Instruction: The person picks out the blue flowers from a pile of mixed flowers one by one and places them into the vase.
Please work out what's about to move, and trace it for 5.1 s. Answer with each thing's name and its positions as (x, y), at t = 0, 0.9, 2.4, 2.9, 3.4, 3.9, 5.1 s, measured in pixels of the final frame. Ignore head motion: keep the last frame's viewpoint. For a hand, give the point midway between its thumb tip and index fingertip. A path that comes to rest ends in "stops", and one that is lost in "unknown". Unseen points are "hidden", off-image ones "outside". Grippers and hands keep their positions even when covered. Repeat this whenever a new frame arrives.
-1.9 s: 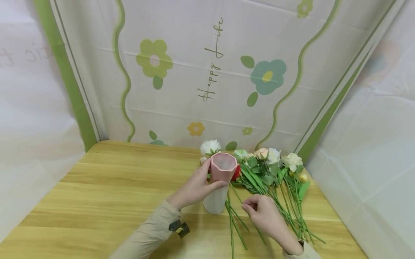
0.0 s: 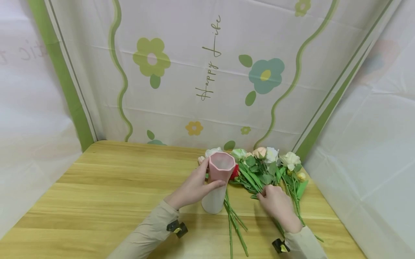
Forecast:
pale green rose: (239, 154) (236, 154) (235, 149) (233, 146) (230, 148) (226, 150) (225, 153)
right hand: (263, 200) (268, 201) (261, 210) (252, 209) (251, 210) (249, 212) (237, 218)

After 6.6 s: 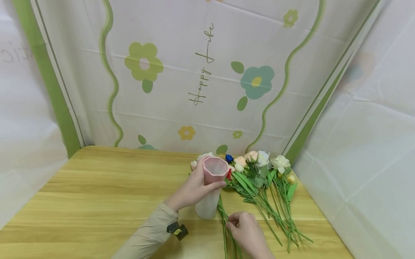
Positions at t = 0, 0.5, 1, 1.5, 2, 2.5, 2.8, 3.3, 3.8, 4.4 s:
pale pink tulip: (231, 169) (231, 169) (231, 169) (231, 169) (232, 169) (231, 167) (234, 161) (221, 151) hidden hidden
right hand: (226, 226) (233, 220) (260, 209) (269, 219) (269, 224) (276, 224) (277, 219) (254, 215) (235, 226) (232, 239)

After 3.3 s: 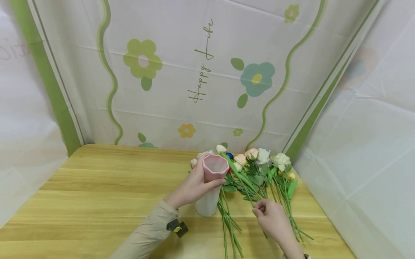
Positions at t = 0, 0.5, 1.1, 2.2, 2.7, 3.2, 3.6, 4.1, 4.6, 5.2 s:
red rose: (230, 170) (230, 170) (230, 170) (230, 169) (231, 167) (239, 152) (245, 137) (235, 133) (218, 139) (208, 150)
right hand: (255, 213) (235, 224) (232, 237) (278, 217) (278, 214) (277, 208) (273, 200) (262, 202) (246, 209) (231, 220)

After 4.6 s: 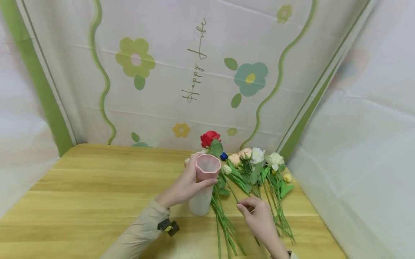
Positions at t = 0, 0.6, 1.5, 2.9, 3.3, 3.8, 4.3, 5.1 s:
red rose: (210, 139) (200, 149) (201, 152) (198, 154) stops
right hand: (238, 208) (223, 219) (216, 227) (222, 221) (229, 216) (248, 210) (266, 214) (270, 213)

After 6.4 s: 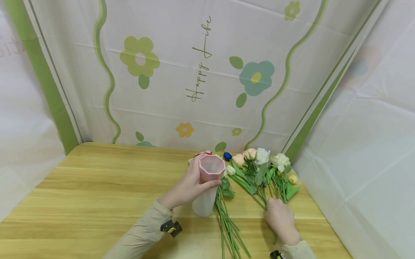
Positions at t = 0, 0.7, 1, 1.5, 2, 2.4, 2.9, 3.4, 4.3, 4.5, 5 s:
white tulip: (231, 170) (227, 171) (226, 169) (229, 153) (231, 148) (233, 144) (220, 151) (199, 155) stops
right hand: (272, 215) (271, 214) (268, 213) (262, 204) (262, 201) (261, 200) (250, 204) (232, 214) (225, 217) (227, 216) (243, 207)

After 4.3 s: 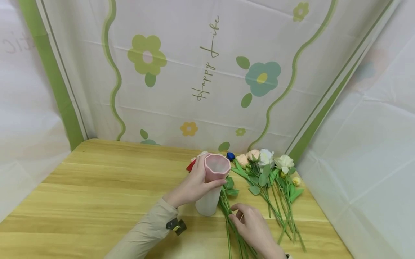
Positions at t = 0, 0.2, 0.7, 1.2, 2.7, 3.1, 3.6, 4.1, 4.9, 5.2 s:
cream ruffled flower: (284, 163) (284, 163) (284, 163) (284, 163) (281, 157) (283, 142) (265, 135) (234, 136) (222, 140) (215, 143)
right hand: (229, 216) (231, 215) (247, 207) (284, 199) (299, 213) (296, 204) (282, 198) (257, 202) (247, 205) (244, 207)

